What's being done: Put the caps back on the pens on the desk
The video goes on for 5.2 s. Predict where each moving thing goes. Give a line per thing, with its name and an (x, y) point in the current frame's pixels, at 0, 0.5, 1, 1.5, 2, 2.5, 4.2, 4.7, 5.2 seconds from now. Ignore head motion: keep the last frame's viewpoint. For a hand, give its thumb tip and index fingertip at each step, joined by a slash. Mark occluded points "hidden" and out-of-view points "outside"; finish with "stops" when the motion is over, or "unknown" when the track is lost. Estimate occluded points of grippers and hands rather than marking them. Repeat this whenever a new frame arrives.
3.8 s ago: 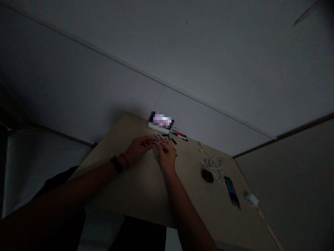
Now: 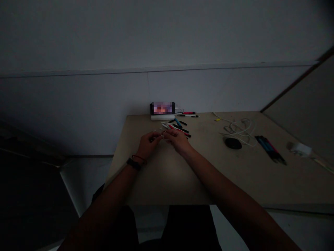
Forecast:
small metallic pen tip cap: (173, 144) (173, 144) (173, 144) (175, 127) hidden hidden hidden hidden hidden
left hand: (162, 137)/(162, 137) (156, 131)/(155, 131) (150, 128)/(151, 128) (152, 129)/(152, 128) (152, 130)/(153, 129) (154, 130)/(155, 132) (161, 135)/(161, 137) stops
right hand: (163, 134)/(163, 134) (175, 122)/(175, 124) (173, 147)/(173, 146) (175, 128)/(176, 127) (186, 120)/(186, 121) (183, 127)/(184, 127) (173, 125)/(177, 131) (173, 125)/(173, 127) (171, 126)/(171, 128)

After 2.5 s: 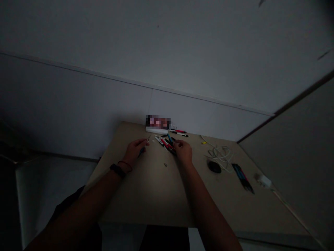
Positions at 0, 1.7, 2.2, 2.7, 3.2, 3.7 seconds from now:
left hand: (149, 141)/(148, 143) (153, 147)/(153, 148) (154, 149)/(154, 149) stops
right hand: (174, 143)/(175, 143) (167, 140)/(168, 146) (167, 140)/(166, 142) (165, 141)/(163, 142) (166, 140)/(165, 142) (169, 139)/(167, 141)

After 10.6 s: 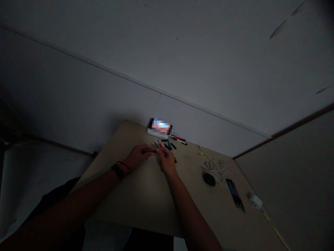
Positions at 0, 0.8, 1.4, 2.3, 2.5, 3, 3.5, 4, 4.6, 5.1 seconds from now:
right hand: (157, 149)/(156, 152) (157, 149)/(161, 158) (157, 150)/(157, 154) (157, 150)/(158, 156) (157, 149)/(159, 156) (156, 150)/(160, 157) (157, 149)/(159, 156) (158, 150)/(157, 151) (163, 147)/(164, 155) (162, 147)/(166, 157)

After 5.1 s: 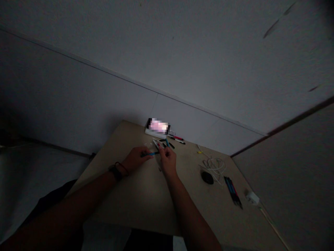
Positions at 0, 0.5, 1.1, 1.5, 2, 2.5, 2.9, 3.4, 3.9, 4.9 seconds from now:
left hand: (153, 157)/(149, 158) (153, 157)/(150, 157) (153, 157)/(150, 157) (153, 157)/(151, 157) (153, 157)/(150, 157) (153, 157)/(151, 157) (154, 157)/(151, 157) (152, 154)/(151, 156) (153, 157)/(148, 159) (155, 161)/(157, 158)

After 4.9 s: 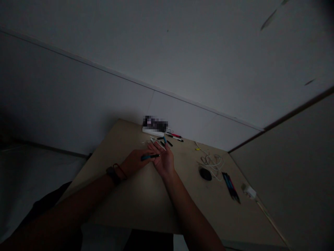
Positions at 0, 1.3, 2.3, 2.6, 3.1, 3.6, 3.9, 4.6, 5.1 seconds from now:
blue pen: (149, 157) (144, 147) (145, 147) (145, 148) (145, 148) (146, 150) stops
left hand: (153, 160)/(155, 156) (150, 152)/(150, 150) (148, 148)/(148, 148) (149, 150)/(149, 148) (149, 151)/(149, 149) (150, 151)/(149, 150) (150, 152)/(150, 151) (150, 152)/(149, 160) (150, 151)/(146, 160)
right hand: (165, 142)/(157, 144) (151, 148)/(148, 149) (155, 146)/(156, 146) (155, 146)/(156, 146) (158, 145)/(157, 144) (157, 145)/(156, 145) stops

